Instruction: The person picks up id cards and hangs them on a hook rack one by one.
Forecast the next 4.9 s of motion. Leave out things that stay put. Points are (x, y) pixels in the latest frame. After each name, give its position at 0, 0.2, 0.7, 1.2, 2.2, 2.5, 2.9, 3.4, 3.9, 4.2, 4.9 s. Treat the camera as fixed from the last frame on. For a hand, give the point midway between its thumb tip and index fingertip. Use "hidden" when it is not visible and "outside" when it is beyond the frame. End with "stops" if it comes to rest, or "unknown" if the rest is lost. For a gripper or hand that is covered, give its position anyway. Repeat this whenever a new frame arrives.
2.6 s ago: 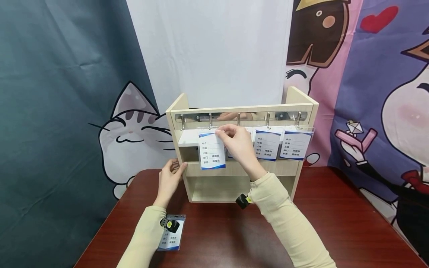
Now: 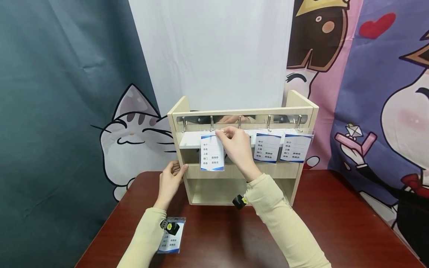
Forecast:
right hand: (217, 132) (217, 132) (218, 133) (225, 139) (261, 149) (271, 156) (288, 167) (295, 176) (301, 170) (298, 167) (296, 167)

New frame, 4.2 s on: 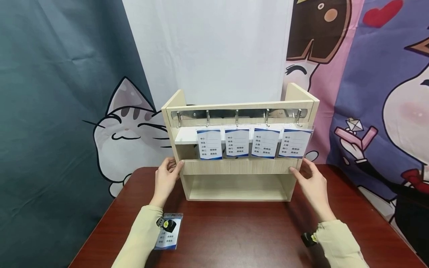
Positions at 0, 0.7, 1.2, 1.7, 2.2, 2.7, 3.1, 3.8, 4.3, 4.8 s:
left hand: (180, 160) (181, 160) (181, 160) (180, 161) (171, 172) (160, 188) (162, 198) (167, 215) (169, 220) (167, 222)

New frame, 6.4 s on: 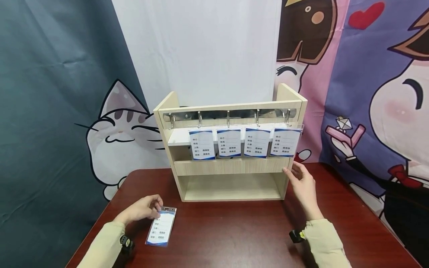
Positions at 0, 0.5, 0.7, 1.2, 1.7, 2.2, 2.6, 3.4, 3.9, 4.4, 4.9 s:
blue and white ID card: (162, 226) (157, 221) (157, 217) (158, 207) (159, 196) (162, 186) (164, 175) (170, 163) (173, 155) (173, 151) (172, 150)
left hand: (159, 214) (156, 206) (156, 203) (157, 192) (157, 181) (159, 171) (158, 160) (157, 149) (159, 140) (160, 131) (160, 129)

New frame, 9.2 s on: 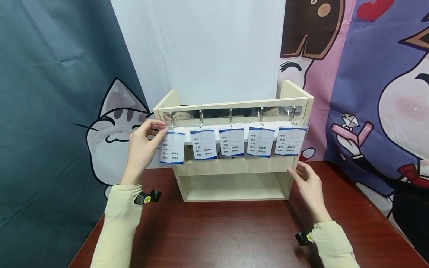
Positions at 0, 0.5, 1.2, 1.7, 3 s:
left hand: (164, 126) (164, 127) (164, 128) (164, 130) (175, 164)

